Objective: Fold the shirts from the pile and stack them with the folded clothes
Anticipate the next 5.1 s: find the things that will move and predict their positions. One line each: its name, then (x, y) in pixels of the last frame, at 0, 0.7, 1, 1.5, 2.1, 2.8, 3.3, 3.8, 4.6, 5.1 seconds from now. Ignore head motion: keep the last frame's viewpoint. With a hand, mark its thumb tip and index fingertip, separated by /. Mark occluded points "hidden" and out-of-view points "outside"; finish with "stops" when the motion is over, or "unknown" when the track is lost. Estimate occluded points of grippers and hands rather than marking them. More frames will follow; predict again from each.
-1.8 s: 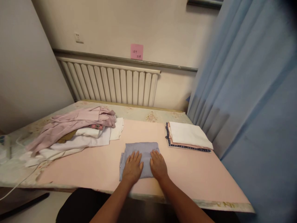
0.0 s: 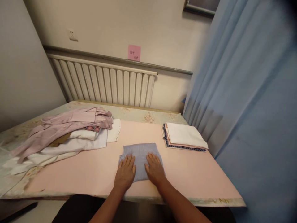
blue striped shirt: (141, 161) (141, 161) (141, 161) (141, 161) (141, 162) (143, 160) (177, 129) (187, 129) (183, 132) (186, 136)
left hand: (134, 166)/(135, 157) (134, 166)/(135, 157) (135, 162)/(135, 155) (139, 152)/(137, 146) (124, 158)/(121, 156) (133, 158)/(132, 155) (167, 128)/(165, 126) (178, 127)/(177, 125) (177, 131)/(176, 130) (177, 129)/(174, 123)
right hand: (147, 164)/(147, 156) (145, 154)/(145, 147) (147, 153)/(147, 147) (148, 153)/(147, 146) (156, 152)/(158, 149) (155, 158)/(154, 156) (189, 130)/(187, 127) (197, 131)/(197, 130) (189, 125)/(189, 122) (180, 131)/(180, 128)

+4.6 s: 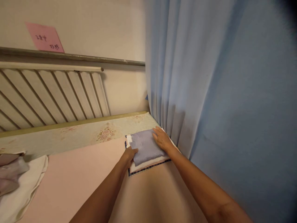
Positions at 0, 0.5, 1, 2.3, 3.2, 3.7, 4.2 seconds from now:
pale pink long-sleeved shirt: (10, 172) (10, 172) (10, 172) (10, 172) outside outside outside
left hand: (140, 148)/(139, 146) (138, 146)/(134, 137) (144, 148)/(143, 142) outside unknown
right hand: (153, 135)/(153, 129) (145, 146)/(145, 139) (148, 146)/(148, 139) outside outside outside outside

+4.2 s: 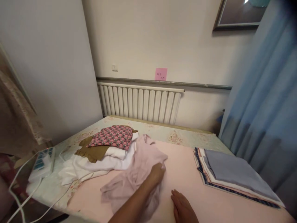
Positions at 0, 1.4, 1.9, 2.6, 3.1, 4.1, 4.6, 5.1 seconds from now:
pale pink long-sleeved shirt: (138, 177) (172, 201) (183, 211) (178, 208) (172, 201) (172, 203) (172, 203) (171, 199)
left hand: (166, 172)/(168, 173) (147, 201)/(149, 194) (164, 203)/(161, 192) (138, 166)/(140, 163) unknown
right hand: (177, 206)/(171, 196) (215, 222)/(204, 210) outside outside outside outside outside (189, 188)/(185, 183)

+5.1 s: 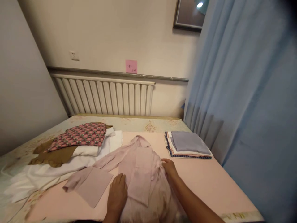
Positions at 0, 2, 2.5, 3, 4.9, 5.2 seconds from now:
pale pink long-sleeved shirt: (142, 177) (140, 170) (137, 168) (139, 167) (133, 161) (134, 161)
left hand: (123, 182)/(125, 175) (122, 167)/(125, 165) (120, 163)/(123, 162) stops
right hand: (156, 164)/(153, 161) (155, 140)/(157, 140) unknown

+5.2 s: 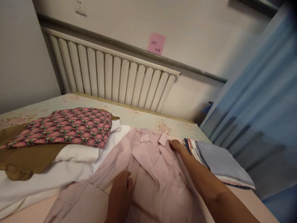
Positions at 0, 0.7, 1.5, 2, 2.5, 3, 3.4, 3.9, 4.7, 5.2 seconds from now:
pale pink long-sleeved shirt: (151, 178) (153, 179) (163, 189) (166, 191) (165, 191) (165, 190) (166, 191) (165, 188) (166, 189) (167, 190)
left hand: (129, 179)/(131, 173) (129, 179)/(131, 174) (129, 198)/(131, 188) (127, 215)/(128, 202) outside/(111, 215) outside/(113, 218) outside/(114, 217) outside/(115, 217) outside outside

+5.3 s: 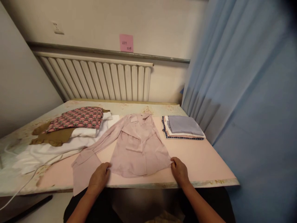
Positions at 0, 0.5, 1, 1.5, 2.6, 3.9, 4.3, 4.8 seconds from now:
left hand: (108, 169)/(110, 167) (109, 169)/(110, 170) (106, 170)/(108, 171) (134, 171)/(136, 171) (146, 174)/(145, 175) (145, 168)/(147, 163) (135, 166)/(136, 159) (112, 160)/(112, 160)

